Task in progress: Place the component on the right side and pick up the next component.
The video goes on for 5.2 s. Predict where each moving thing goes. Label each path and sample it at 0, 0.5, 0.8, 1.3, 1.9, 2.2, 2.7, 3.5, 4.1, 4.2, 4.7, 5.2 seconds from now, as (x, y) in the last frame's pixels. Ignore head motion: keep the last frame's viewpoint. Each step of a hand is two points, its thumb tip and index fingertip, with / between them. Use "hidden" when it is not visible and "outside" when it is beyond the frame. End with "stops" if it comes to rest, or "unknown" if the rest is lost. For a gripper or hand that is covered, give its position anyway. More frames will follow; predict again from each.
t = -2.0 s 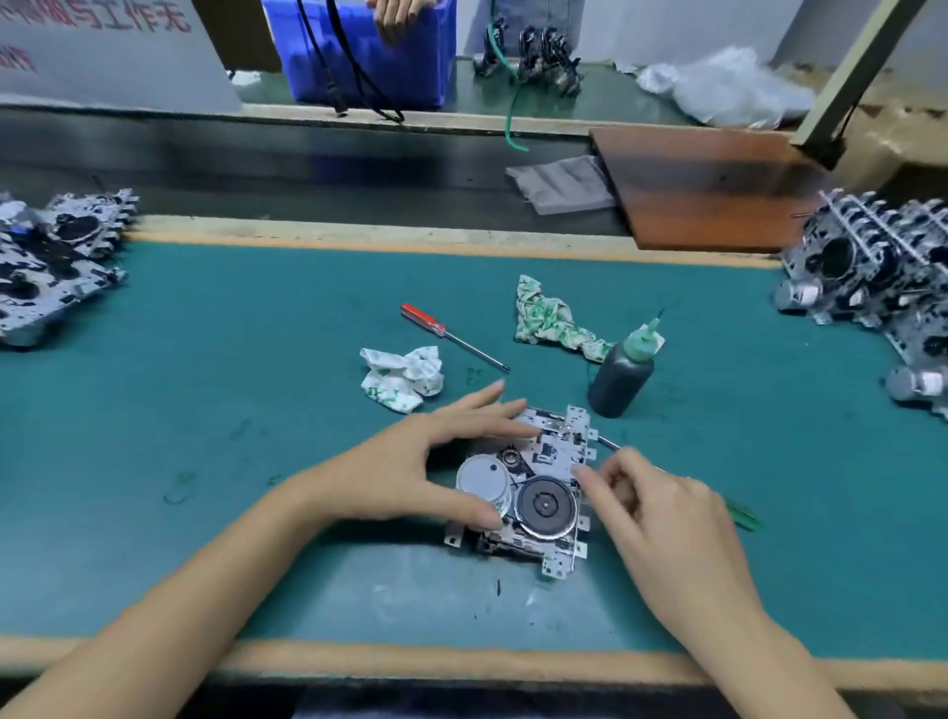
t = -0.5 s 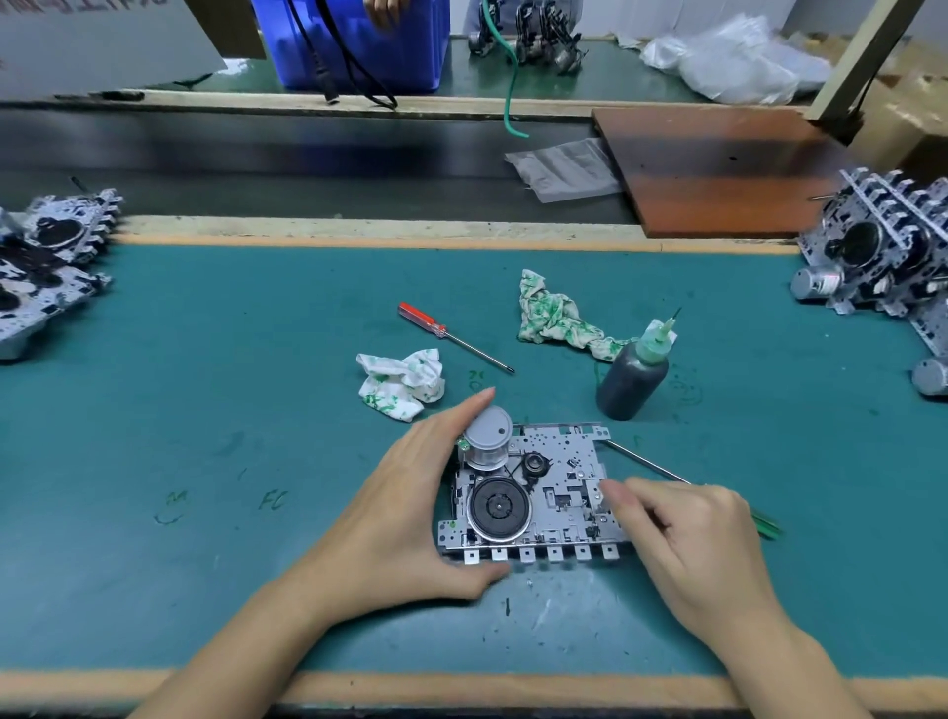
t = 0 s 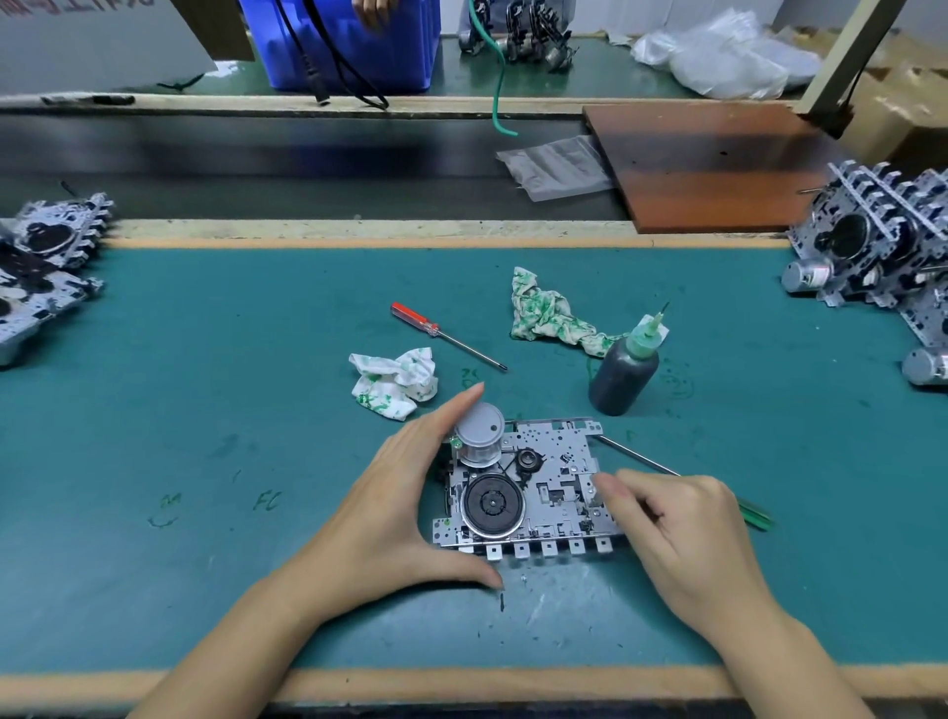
metal cassette mechanism with motor: (527, 489) (530, 511) (532, 510) (508, 475) (492, 514) (493, 514) (494, 515) (501, 517) (492, 501) (489, 500) (487, 516) (492, 517)
green-handled screwdriver: (681, 479) (681, 479) (681, 479) (681, 479) (662, 529) (629, 582) (647, 611) (637, 589) (635, 434) (622, 431) hidden hidden
left hand: (516, 593)/(493, 384) (511, 598)/(513, 406) (518, 588)/(499, 392) (424, 363)/(569, 421) (434, 424)/(548, 465) (445, 432)/(548, 471) (444, 430)/(546, 470) (455, 428)/(548, 469) (400, 410)/(543, 455) (401, 409)/(546, 453) (433, 435)/(537, 467) (443, 435)/(541, 468)
right hand: (591, 471)/(660, 526) (541, 610)/(508, 400) (541, 574)/(507, 418) (552, 526)/(469, 507) (598, 461)/(617, 489) (552, 528)/(592, 604) (545, 533)/(591, 627) (546, 518)/(636, 599) (639, 433)/(630, 450) (634, 433)/(619, 461) (540, 528)/(576, 621) (537, 509)/(623, 605)

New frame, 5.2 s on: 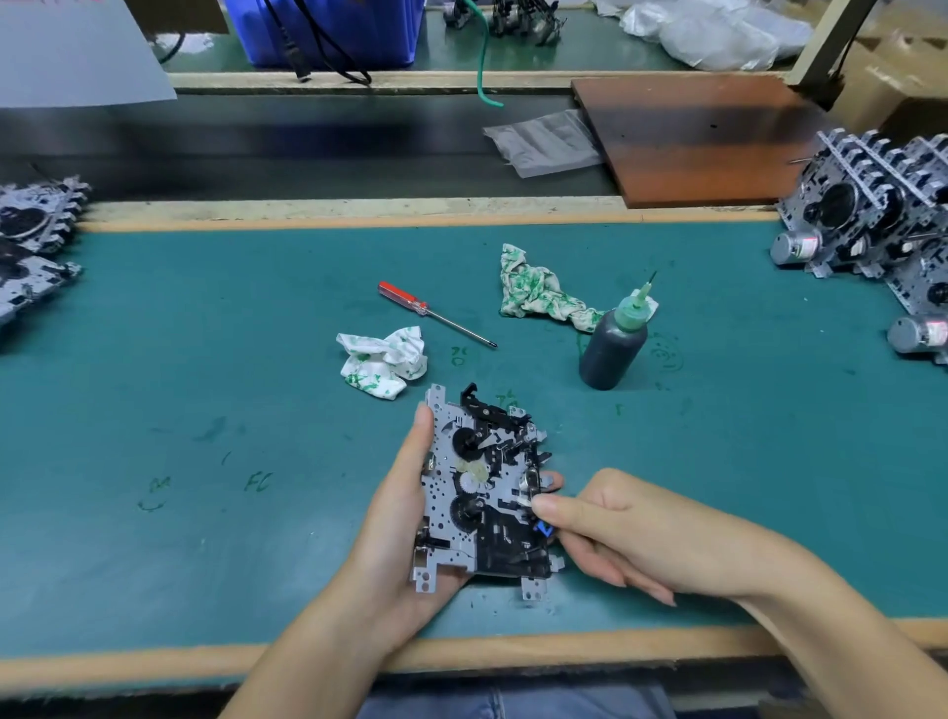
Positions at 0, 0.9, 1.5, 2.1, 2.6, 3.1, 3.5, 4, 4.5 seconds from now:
dark lubricant bottle with green nozzle: (616, 344) (619, 342) (677, 383) (653, 419) (652, 419) (659, 368) (617, 388) stops
left hand: (433, 411)/(531, 441) (415, 423)/(526, 443) (415, 425)/(524, 446) (421, 429)/(526, 448) (418, 428)/(518, 441) (415, 423)/(527, 449) (462, 405)/(538, 450) (498, 347)/(492, 448) (530, 593)/(415, 534)
right hand: (527, 481)/(612, 570) (578, 366)/(631, 318) (690, 349)/(667, 356) (669, 369)/(642, 415) (669, 375)/(639, 418) (649, 363)/(672, 365) (606, 400)/(659, 354) (536, 547)/(596, 503) (531, 526)/(589, 500)

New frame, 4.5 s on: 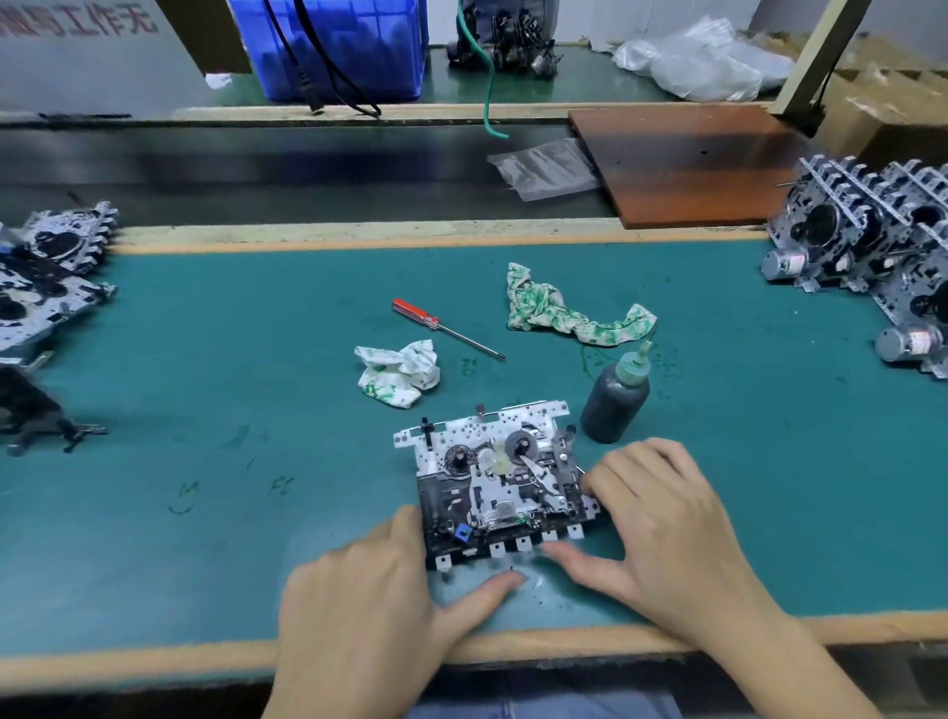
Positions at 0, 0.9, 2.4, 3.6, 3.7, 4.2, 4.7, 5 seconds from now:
metal cassette mechanism with motor: (498, 483) (520, 474) (529, 480) (528, 487) (525, 487) (510, 496) (512, 463) (531, 473)
left hand: (544, 582)/(432, 532) (514, 582)/(422, 547) (516, 580)/(425, 557) (528, 612)/(428, 571) (522, 604)/(426, 569) (439, 443)/(376, 550) (475, 435)/(463, 415) (558, 437)/(569, 433)
right hand: (542, 524)/(596, 501) (548, 530)/(617, 511) (548, 528)/(625, 521) (549, 536)/(624, 519) (548, 533)/(623, 520) (585, 481)/(632, 540) (539, 530)/(548, 432) (535, 496)/(536, 448)

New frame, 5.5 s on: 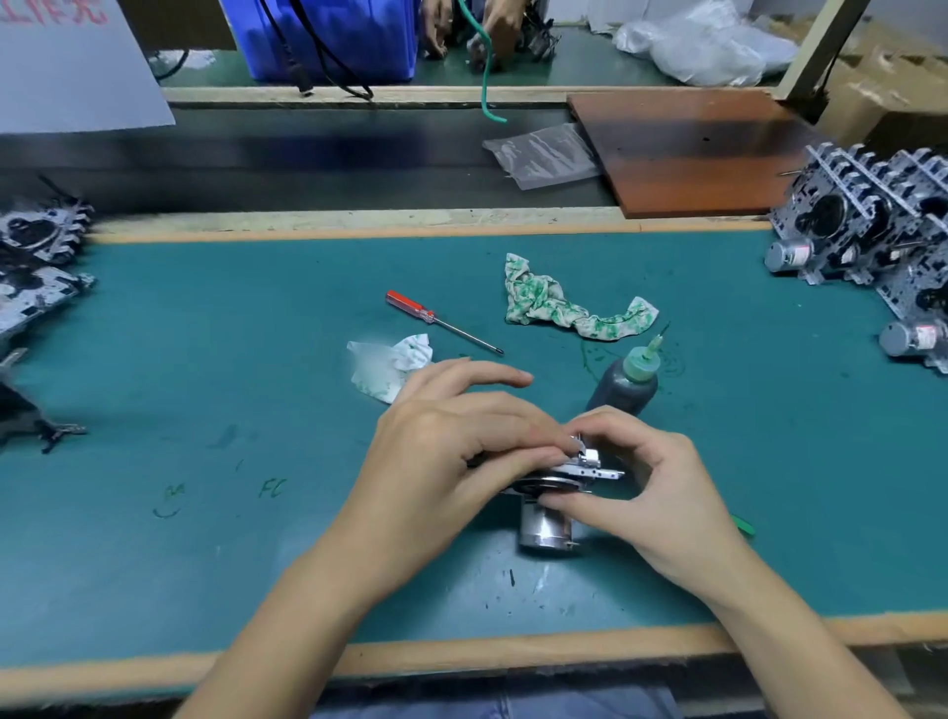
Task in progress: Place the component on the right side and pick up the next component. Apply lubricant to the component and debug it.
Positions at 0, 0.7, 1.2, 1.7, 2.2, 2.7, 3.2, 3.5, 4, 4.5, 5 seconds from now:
metal cassette mechanism with motor: (536, 483) (539, 485) (541, 486) (540, 482) (538, 485) (537, 484) (516, 476) (517, 472) (811, 521) outside outside
left hand: (560, 437)/(578, 440) (563, 436)/(587, 434) (567, 440)/(587, 433) (565, 433)/(587, 426) (566, 439)/(587, 433) (569, 439)/(589, 436) (486, 441)/(498, 422) (481, 446)/(480, 431) (798, 437)/(774, 431) outside outside
right hand: (538, 500)/(538, 445) (565, 499)/(571, 466) (532, 499)/(544, 455) (523, 498)/(531, 443) (532, 518)/(534, 450) (565, 508)/(563, 463) (586, 438)/(579, 427) (524, 461)/(561, 442) (857, 487)/(934, 529) outside outside

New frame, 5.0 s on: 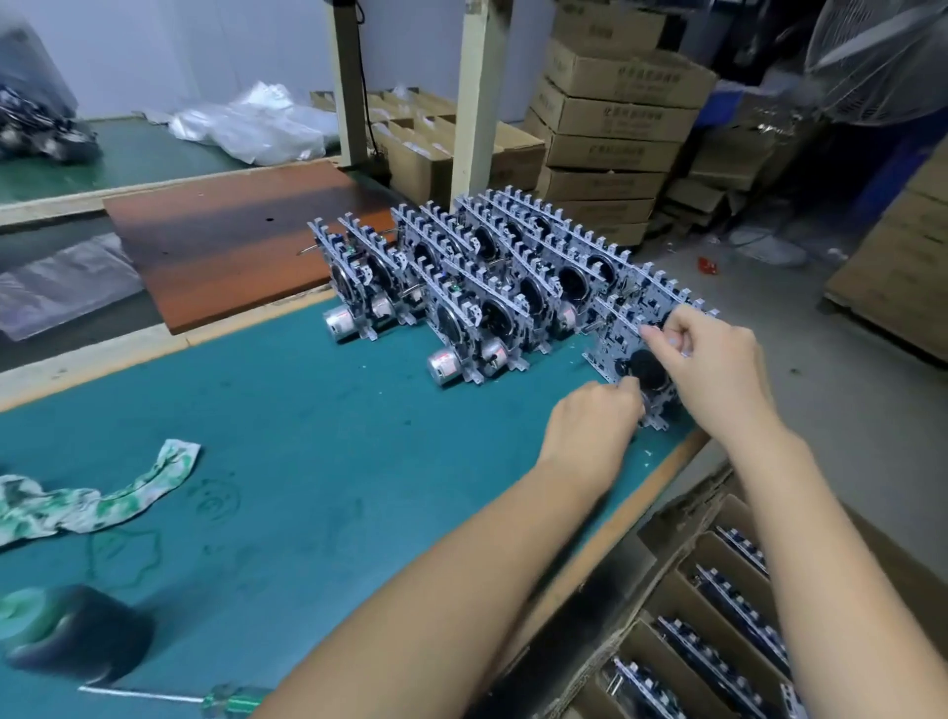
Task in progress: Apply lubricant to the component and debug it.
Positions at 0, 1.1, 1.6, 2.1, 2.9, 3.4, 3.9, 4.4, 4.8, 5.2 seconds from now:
dark lubricant bottle with green nozzle: (71, 633) (71, 633) (71, 633) (71, 633) (71, 633) (71, 633) (71, 633) (71, 633) (51, 628) outside
left hand: (628, 411)/(622, 397) outside unknown
right hand: (643, 326)/(675, 352) outside unknown

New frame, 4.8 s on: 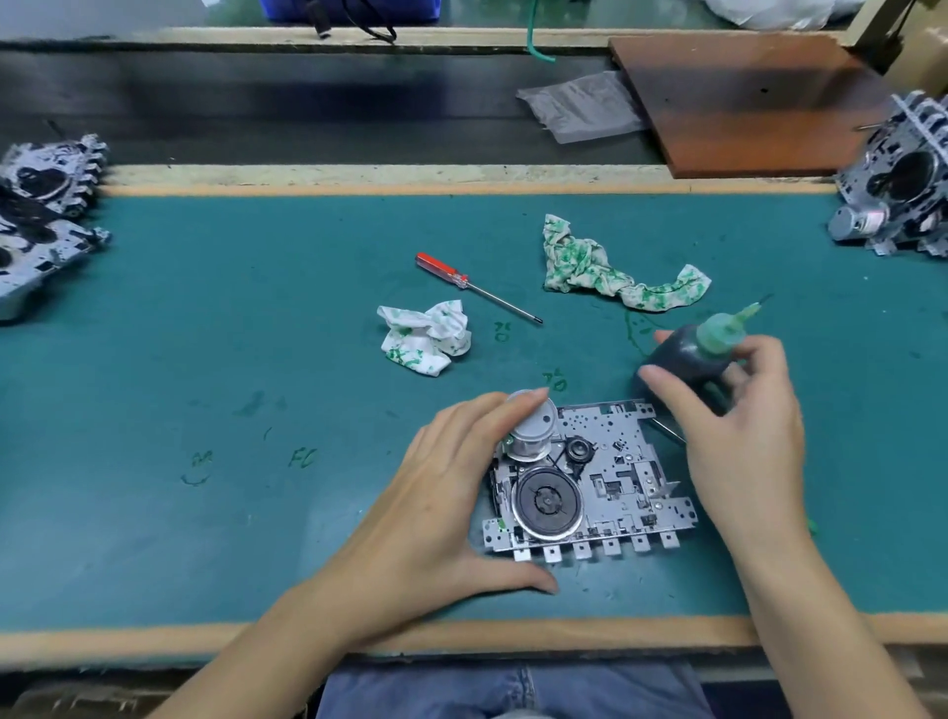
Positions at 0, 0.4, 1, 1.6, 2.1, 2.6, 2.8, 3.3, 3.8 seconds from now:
metal cassette mechanism with motor: (584, 477) (585, 478) (585, 474) (579, 478) (578, 476) (577, 476) (581, 476) (586, 510) (583, 504)
dark lubricant bottle with green nozzle: (692, 359) (682, 419) (626, 489) (628, 488) (636, 493) (633, 497) (692, 504) (715, 356) (726, 375)
left hand: (573, 582)/(553, 387) (573, 586)/(544, 383) (569, 583)/(534, 397) (570, 593)/(532, 388) (571, 580)/(533, 390) (572, 575)/(533, 392) (566, 575)/(533, 392) (568, 622)/(578, 413) (569, 619)/(572, 412)
right hand: (635, 359)/(693, 339) (663, 433)/(735, 386) (640, 449)/(617, 443) (628, 448)/(613, 452) (633, 454)/(626, 458) (625, 455)/(620, 463) (698, 459)/(682, 455) (720, 286)/(696, 325) (749, 311)/(720, 351)

